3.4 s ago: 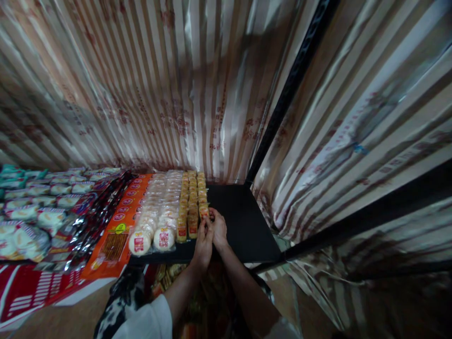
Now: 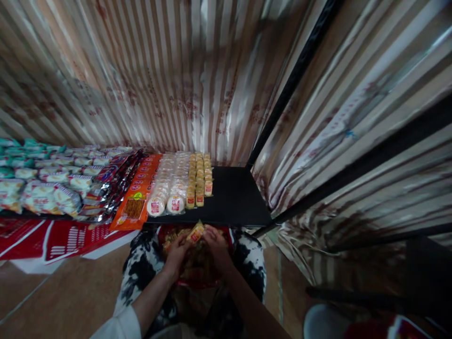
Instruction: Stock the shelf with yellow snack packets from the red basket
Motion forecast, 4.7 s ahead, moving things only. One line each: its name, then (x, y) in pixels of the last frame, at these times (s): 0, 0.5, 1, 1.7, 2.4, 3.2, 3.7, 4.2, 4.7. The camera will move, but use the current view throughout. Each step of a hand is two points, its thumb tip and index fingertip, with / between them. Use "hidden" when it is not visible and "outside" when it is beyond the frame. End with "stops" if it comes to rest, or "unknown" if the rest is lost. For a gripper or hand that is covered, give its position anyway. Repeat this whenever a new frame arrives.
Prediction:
yellow snack packet: (196, 233) (214, 205) (210, 194) stops
yellow snack packet: hidden hidden hidden hidden hidden hidden (191, 239) (203, 238) (209, 230)
left hand: (194, 238)/(191, 235) (212, 218)/(207, 214) (214, 204)/(213, 199) (213, 209)/(213, 204) (177, 246)/(179, 240) unknown
right hand: (203, 232)/(202, 228) (217, 207)/(217, 200) (213, 195)/(213, 189) (215, 195)/(215, 190) (188, 244)/(182, 239) (179, 239)/(178, 237) (197, 237)/(194, 239) unknown

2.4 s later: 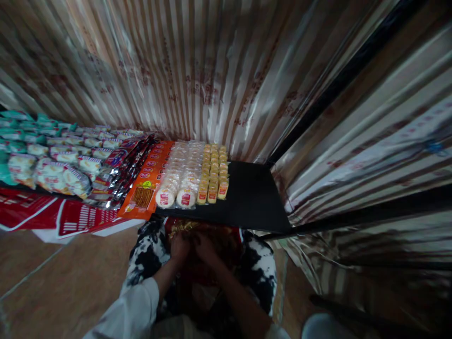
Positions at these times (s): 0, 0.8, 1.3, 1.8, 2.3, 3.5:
yellow snack packet: hidden hidden (198, 233) (211, 236) (219, 229) (219, 198)
right hand: (196, 239)/(190, 234) (187, 233)/(185, 230) (206, 235)/(202, 236) unknown

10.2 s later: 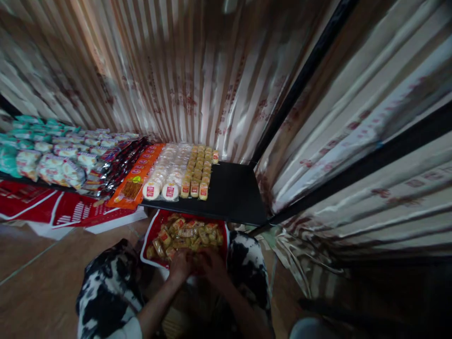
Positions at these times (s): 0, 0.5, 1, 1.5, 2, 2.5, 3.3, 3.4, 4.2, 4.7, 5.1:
left hand: (187, 260)/(193, 257) (187, 261)/(191, 258) (196, 264)/(201, 261) (193, 265)/(196, 260) (205, 278)/(203, 279) (201, 283)/(204, 280) (196, 275)/(201, 274) (197, 275)/(201, 275) (200, 271)/(203, 269) (198, 279)/(202, 275) (197, 277)/(202, 274)
right hand: (201, 259)/(196, 255) (205, 259)/(198, 260) (226, 262)/(222, 259) (225, 278)/(220, 274) (230, 283)/(225, 278) (238, 264)/(230, 263) (238, 256)/(232, 257) (236, 253)/(230, 254) (235, 276)/(230, 272) (222, 263)/(218, 262) (212, 247)/(210, 247)

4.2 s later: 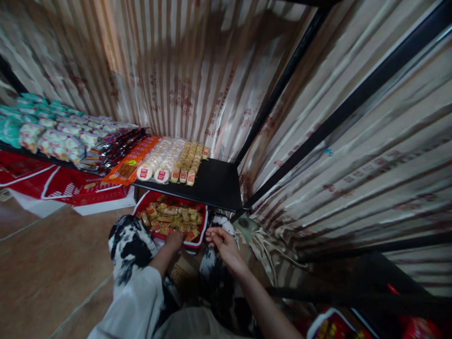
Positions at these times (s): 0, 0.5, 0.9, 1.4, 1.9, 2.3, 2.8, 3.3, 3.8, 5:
yellow snack packet: hidden hidden hidden hidden hidden (195, 215) (197, 217) (183, 235) (186, 236) (204, 196)
red basket of snacks: (170, 218) (171, 219) (171, 219) (173, 217) (173, 217) (173, 217) (173, 217) (174, 218) (176, 219) (184, 225)
left hand: (183, 241)/(185, 241) (180, 247)/(183, 245) (179, 246)/(184, 245) (189, 216)/(191, 218) (194, 211)/(194, 209) (189, 215)/(194, 209) (189, 218)/(196, 207) (173, 230)/(176, 230) (177, 243)/(180, 241) (201, 194)/(200, 191)
right hand: (210, 231)/(207, 232) (201, 224)/(198, 227) (194, 214)/(193, 217) (197, 215)/(198, 215) (197, 212)/(197, 211) (203, 207)/(204, 210) (205, 217)/(207, 218) (192, 235)/(190, 230) (197, 239)/(192, 230) (211, 194)/(208, 195)

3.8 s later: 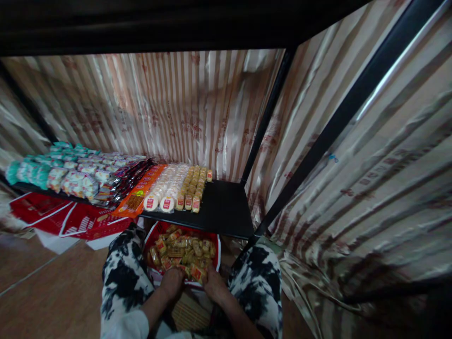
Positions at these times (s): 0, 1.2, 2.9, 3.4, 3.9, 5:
yellow snack packet: (196, 273) (210, 225) hidden hidden (210, 178) (210, 178)
red basket of snacks: (183, 253) (192, 260) stops
left hand: (184, 285)/(187, 281) (204, 225)/(204, 221) unknown
right hand: (206, 279)/(200, 266) (213, 225)/(212, 225) unknown

